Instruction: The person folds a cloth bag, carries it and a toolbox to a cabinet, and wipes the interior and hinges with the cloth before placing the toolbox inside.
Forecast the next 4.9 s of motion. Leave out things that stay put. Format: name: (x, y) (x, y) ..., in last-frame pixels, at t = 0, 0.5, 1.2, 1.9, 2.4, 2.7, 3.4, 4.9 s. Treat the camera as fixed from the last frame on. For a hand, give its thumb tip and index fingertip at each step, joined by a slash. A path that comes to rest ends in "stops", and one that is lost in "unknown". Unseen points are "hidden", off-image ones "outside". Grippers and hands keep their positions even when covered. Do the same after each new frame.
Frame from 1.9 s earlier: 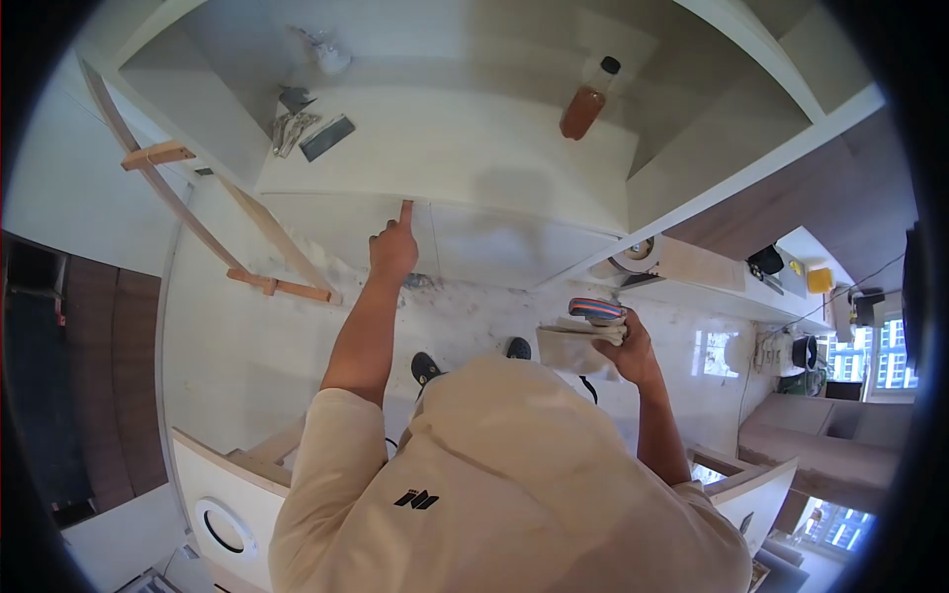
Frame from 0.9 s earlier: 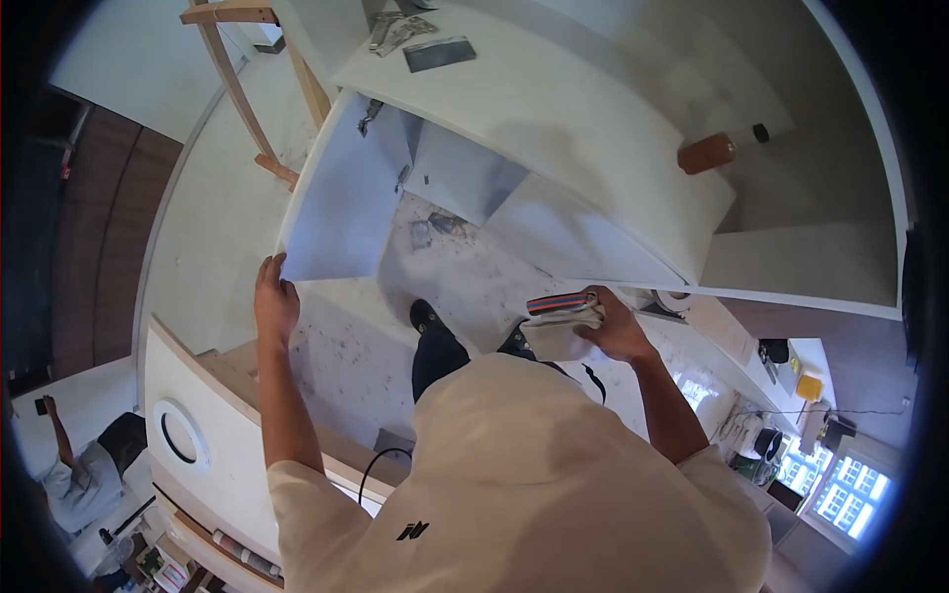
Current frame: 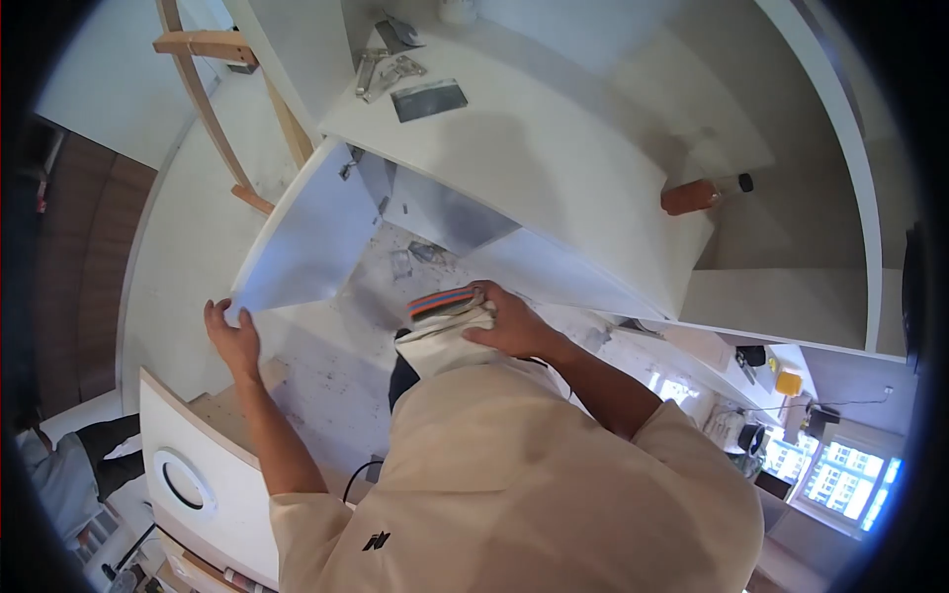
white cabinet door: (314, 234) (266, 230) stops
white cabinet door: (549, 277) (549, 277) (565, 277) (581, 276) (552, 323) (560, 348) (569, 369) (555, 325)
folded white cloth bag: (445, 341) (398, 390) (414, 424) (285, 411) (230, 383) (208, 361) (268, 327) hidden
sheathed hand saw with black and orange handle: (448, 307) (366, 337) (362, 374) (231, 372) (190, 333) (170, 308) (222, 265) (338, 352)
left hand: (235, 313)/(223, 301) (399, 392)/(388, 323) (416, 432)/(390, 403) (277, 420)/(253, 395) (221, 389)/(205, 354) (198, 366)/(181, 331) (262, 331)/(244, 291) (293, 354)/(280, 338)
right hand: (469, 336)/(467, 295) (395, 364)/(381, 315) (367, 370)/(359, 365) (492, 265)/(498, 246) (481, 378)/(489, 361) (496, 443)/(506, 427) (535, 461)/(540, 449) (399, 212)/(407, 208)

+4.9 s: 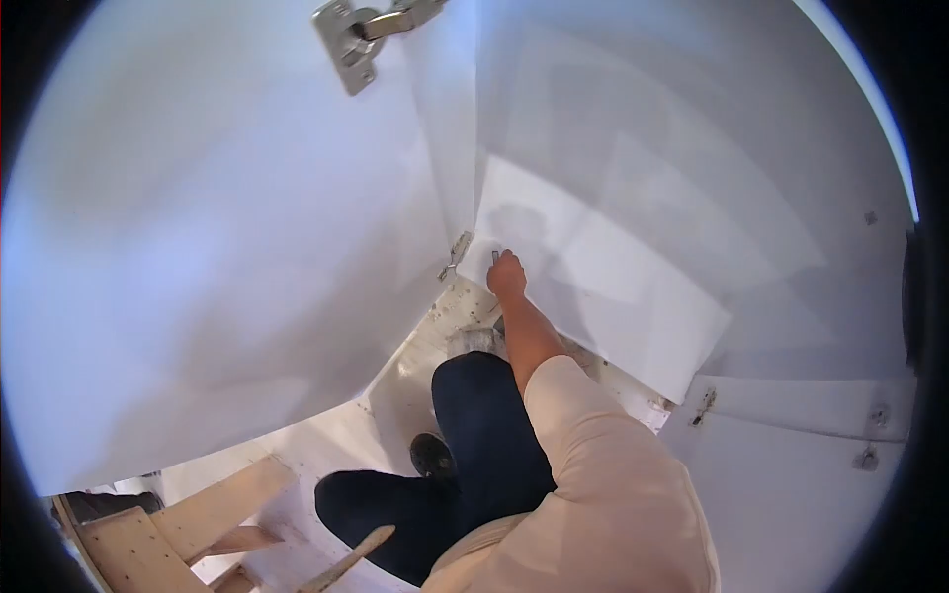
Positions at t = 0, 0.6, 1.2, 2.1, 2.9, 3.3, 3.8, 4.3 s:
folded white cloth bag: hidden hidden hidden outside (327, 588) (335, 586) (346, 582) (358, 578)
sheathed hand saw with black and orange handle: (338, 566) (349, 538) (345, 551) (309, 563) (315, 560) (328, 560) (334, 562) (341, 556)
small metal hinge cover: (495, 258) (484, 261) (466, 246) stops
left hand: (230, 563)/(208, 513) (251, 578)/(214, 526) outside/(205, 587) outside/(223, 580) outside/(223, 571) outside/(221, 571) outside/(226, 585) outside/(239, 578)
right hand: (485, 263)/(500, 257) (475, 264)/(478, 255) (459, 249)/(456, 248) (466, 249)/(465, 249) stops

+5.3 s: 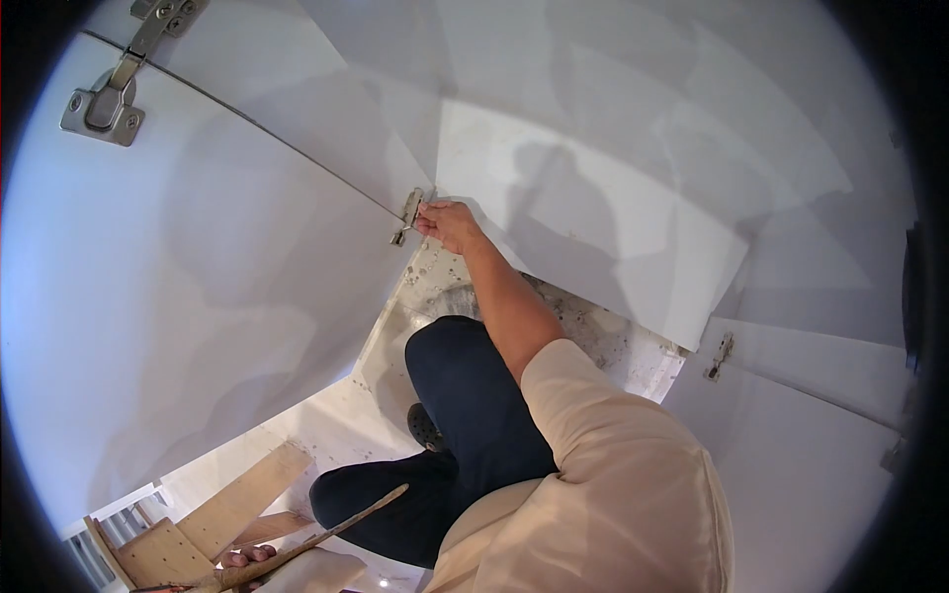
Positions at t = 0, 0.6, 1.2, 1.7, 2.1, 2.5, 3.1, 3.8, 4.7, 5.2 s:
folded white cloth bag: (316, 572) (311, 564) (305, 492) hidden hidden hidden (313, 543) (312, 543) (314, 542) (312, 556)
sheathed hand saw with black and orange handle: (282, 557) (289, 544) (273, 472) (345, 503) (267, 536) (276, 543) (284, 518) (289, 519) (292, 520) (280, 531)
small metal hinge cover: hidden hidden (431, 161) (420, 152) (417, 148) (419, 150) (301, 19) outside (138, 7) (135, 11)
left hand: (238, 578)/(226, 555) (213, 561)/(219, 546) (231, 492)/(235, 460) (264, 521)/(250, 486) (279, 525)/(258, 489) (293, 527)/(265, 490) (312, 559)/(274, 509) (304, 558)/(271, 508) (311, 557)/(276, 509) (313, 570)/(278, 518)
right hand: (420, 204)/(418, 208) (413, 211)/(412, 213) (548, 237)/(548, 232) (424, 169)/(415, 166) (420, 164)/(410, 158) (423, 166)/(418, 165) (329, 11)/outside outside outside outside

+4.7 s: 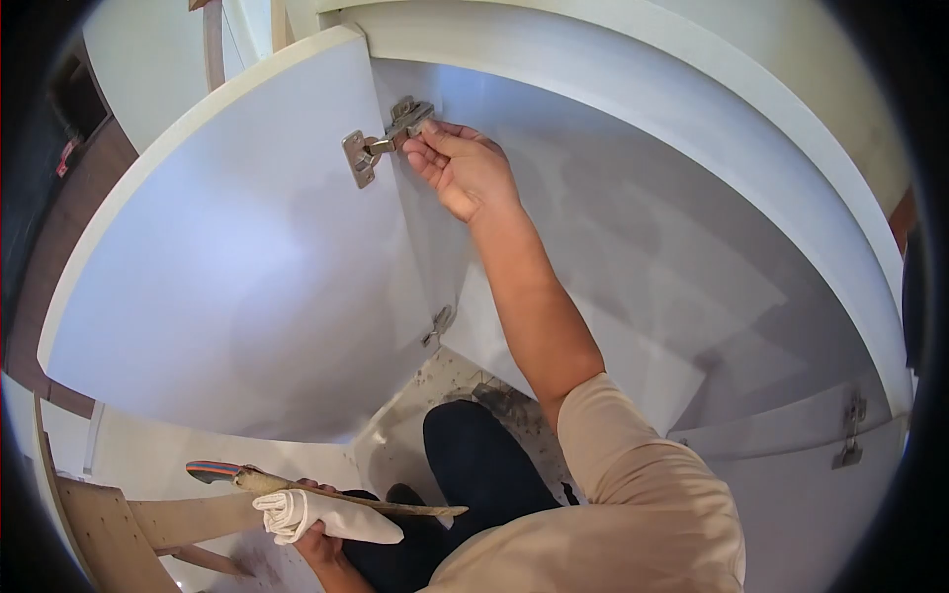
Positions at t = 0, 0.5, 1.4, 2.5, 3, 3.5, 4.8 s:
folded white cloth bag: (323, 517) (331, 514) (504, 358) (502, 357) (523, 317) (533, 364) (816, 237)
sheathed hand saw with black and orange handle: (311, 492) (312, 488) (460, 298) (499, 362) (436, 381) (397, 388) (536, 309)
left hand: (320, 526)/(293, 483) (331, 523)/(309, 478) (502, 367)/(500, 337) (486, 391)/(506, 370) (412, 421)/(401, 387) (410, 420)/(399, 388) (520, 306)/(521, 303)
right hand: (429, 121)/(427, 127) (422, 118)/(423, 122) (537, 359)/(515, 345) (502, 381)/(499, 358) (532, 321)/(535, 307) (533, 346)/(513, 332) unknown

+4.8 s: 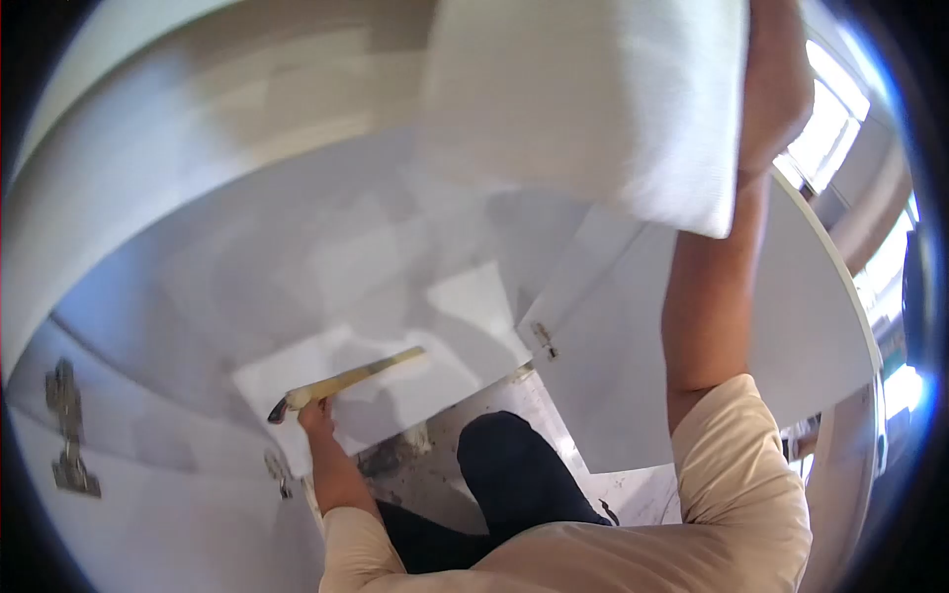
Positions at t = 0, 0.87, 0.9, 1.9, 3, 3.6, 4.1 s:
folded white cloth bag: (586, 104) outside outside hidden hidden hidden hidden
left hand: (326, 395)/(323, 391) (534, 467)/(539, 459) (566, 475)/(572, 468) unknown

